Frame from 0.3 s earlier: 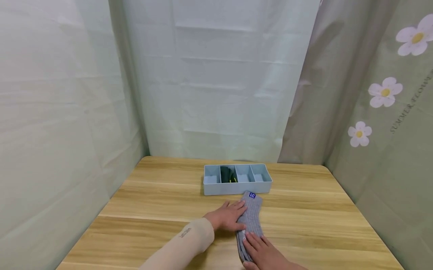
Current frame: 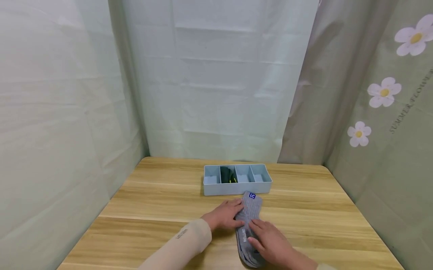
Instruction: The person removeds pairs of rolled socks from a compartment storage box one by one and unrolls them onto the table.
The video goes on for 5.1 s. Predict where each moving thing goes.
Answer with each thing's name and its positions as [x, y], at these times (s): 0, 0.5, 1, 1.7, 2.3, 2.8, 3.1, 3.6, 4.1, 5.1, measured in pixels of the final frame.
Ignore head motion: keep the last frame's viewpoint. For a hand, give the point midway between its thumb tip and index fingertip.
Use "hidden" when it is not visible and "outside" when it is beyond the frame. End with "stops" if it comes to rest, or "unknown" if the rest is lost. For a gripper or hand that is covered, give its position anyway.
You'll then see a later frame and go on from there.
gray sock with blue stripe: [248, 224] [252, 229] [252, 229] [252, 229] [252, 229] [253, 229] [253, 229] [255, 229] [260, 230] [273, 232]
gray sock with blue stripe: hidden [237, 234] [237, 234] [237, 234] [237, 233] [238, 232] [238, 231] [239, 230] [242, 230] [248, 230]
left hand: [238, 215] [232, 211] [226, 212] [226, 218] stops
right hand: [241, 232] [258, 207] [260, 203] [255, 214] [251, 219] [251, 217] [252, 217] [255, 219] [261, 220] [274, 223]

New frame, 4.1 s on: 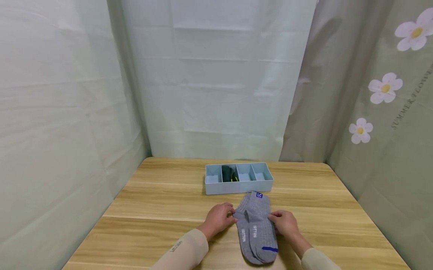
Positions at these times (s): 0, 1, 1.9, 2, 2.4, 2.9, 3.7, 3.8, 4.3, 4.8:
gray sock with blue stripe: [262, 228] [275, 230] [277, 226] stops
left hand: [228, 218] [228, 218] [228, 218] [229, 218] [229, 218] [229, 218] [228, 214] [228, 212] [226, 196] [225, 170]
right hand: [263, 218] [276, 221] [268, 228] [266, 232] [265, 236] [262, 236] [264, 225] [264, 221] [263, 193] [261, 178]

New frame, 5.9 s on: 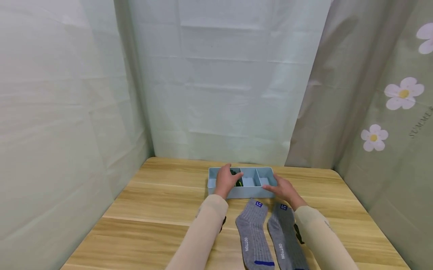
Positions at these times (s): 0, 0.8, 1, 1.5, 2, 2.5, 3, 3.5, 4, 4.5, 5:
left hand: [230, 169] [231, 174] [229, 174] [230, 178] [228, 180] [228, 178] [231, 177] [227, 179] [227, 178] [226, 177] [229, 175]

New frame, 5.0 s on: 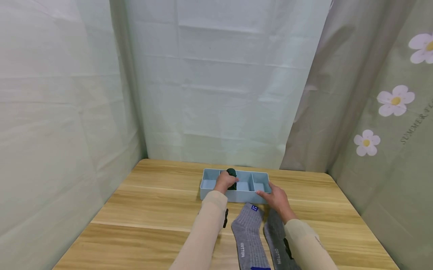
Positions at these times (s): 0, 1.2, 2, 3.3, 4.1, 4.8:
pair of dark green socks: [232, 178] [229, 168] [239, 184] [224, 186] [211, 214] [206, 224]
left hand: [226, 178] [221, 161] [234, 178] [212, 189] [197, 218] [192, 230]
right hand: [257, 187] [257, 185] [236, 178] [222, 187] [208, 214] [203, 222]

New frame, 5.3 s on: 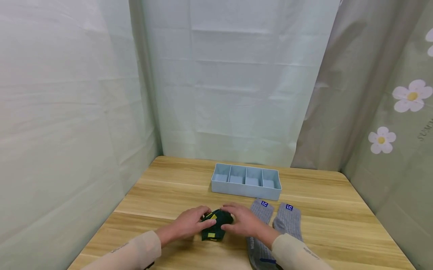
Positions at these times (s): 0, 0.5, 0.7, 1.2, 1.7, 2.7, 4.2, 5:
left hand: [206, 218] [204, 213] [204, 217] [205, 216] [203, 217] [201, 212] [196, 204] [193, 199]
right hand: [213, 218] [214, 218] [213, 221] [210, 233] [207, 242] stops

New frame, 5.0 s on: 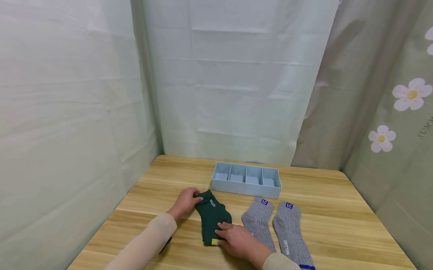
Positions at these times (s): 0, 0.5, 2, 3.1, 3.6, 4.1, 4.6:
left hand: [194, 198] [194, 198] [191, 192] [189, 189] [194, 196] [189, 198] [182, 201]

